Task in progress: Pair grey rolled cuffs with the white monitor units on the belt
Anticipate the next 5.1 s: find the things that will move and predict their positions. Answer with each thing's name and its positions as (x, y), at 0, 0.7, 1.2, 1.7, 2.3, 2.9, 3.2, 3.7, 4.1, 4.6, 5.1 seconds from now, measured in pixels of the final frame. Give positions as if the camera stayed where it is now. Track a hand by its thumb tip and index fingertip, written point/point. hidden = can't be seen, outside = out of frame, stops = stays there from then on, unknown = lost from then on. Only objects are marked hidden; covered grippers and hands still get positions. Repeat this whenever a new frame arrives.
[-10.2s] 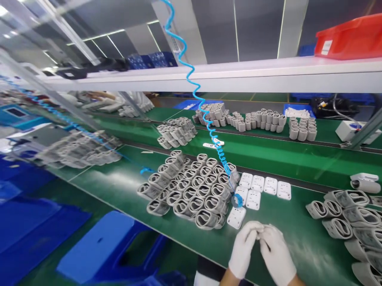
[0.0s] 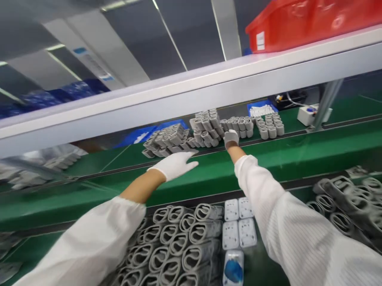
white monitor unit: (233, 269) (233, 269) (233, 269) (233, 269) (233, 269) (233, 269) (233, 269) (233, 269) (233, 269) (233, 269) (248, 261)
grey rolled cuff: hidden (317, 211) (317, 211) (317, 211) (317, 211) (317, 211) (317, 211) (317, 211) (313, 233) (305, 267) (278, 255)
left hand: (198, 164)/(197, 154) outside/(207, 262) outside outside outside outside outside (314, 233)/(307, 208) (312, 213)/(316, 208) (317, 281)/(304, 250) (253, 275)/(249, 261)

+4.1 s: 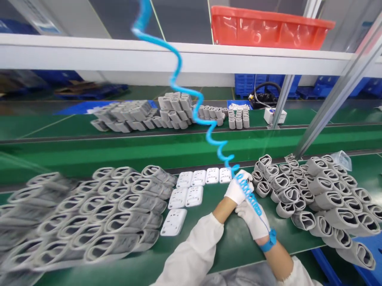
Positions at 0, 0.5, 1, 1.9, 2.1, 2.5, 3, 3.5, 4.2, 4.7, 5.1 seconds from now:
white monitor unit: (174, 222) (174, 222) (186, 220) (201, 218) (197, 220) (194, 222) (197, 226) (199, 218) (202, 220) (204, 222) (202, 228)
grey rolled cuff: (242, 195) (228, 216) (211, 211) (211, 210) (212, 209) (209, 214) (210, 216) (208, 217) (211, 223) (213, 226) (206, 236)
left hand: (248, 185)/(252, 180) (234, 223)/(230, 204) (188, 232)/(187, 221) (201, 227)/(199, 210) (203, 221)/(192, 209) (186, 218)/(197, 202) (192, 227)/(199, 202) (193, 220)/(197, 203) (211, 225)/(211, 215) (210, 224)/(209, 213) unknown
right hand: (245, 199)/(241, 204) (224, 229)/(228, 206) (206, 221)/(208, 201) (211, 212)/(206, 204) (211, 211)/(206, 203) (207, 217)/(205, 207) (207, 221)/(205, 208) (207, 227)/(205, 209) (214, 233)/(196, 224) (218, 216)/(210, 205) (212, 219)/(208, 211)

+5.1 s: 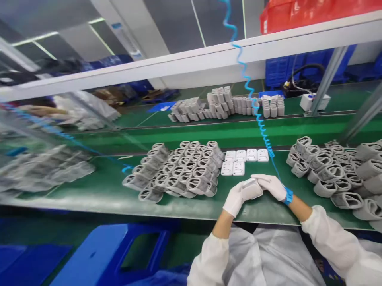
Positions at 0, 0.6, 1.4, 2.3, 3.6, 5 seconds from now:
white monitor unit: (249, 184) (248, 187) (249, 188) (247, 183) (268, 132) (268, 132)
grey rolled cuff: (252, 191) (247, 195) (248, 198) (242, 181) (270, 138) (270, 138)
white monitor unit: (239, 168) (239, 168) (239, 168) (239, 168) (243, 176) (242, 178)
right hand: (256, 179)/(250, 176) (257, 185)/(249, 178) (255, 190)/(250, 179) (249, 182)/(246, 174) (262, 149)/(260, 141) (306, 158)/(298, 152)

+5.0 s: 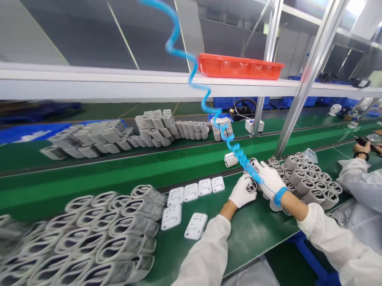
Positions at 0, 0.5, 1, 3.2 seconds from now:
grey rolled cuff: (251, 187) (247, 189) (247, 199) (229, 197)
left hand: (255, 193)/(254, 185) (253, 197)/(248, 191) (256, 210)/(248, 195) unknown

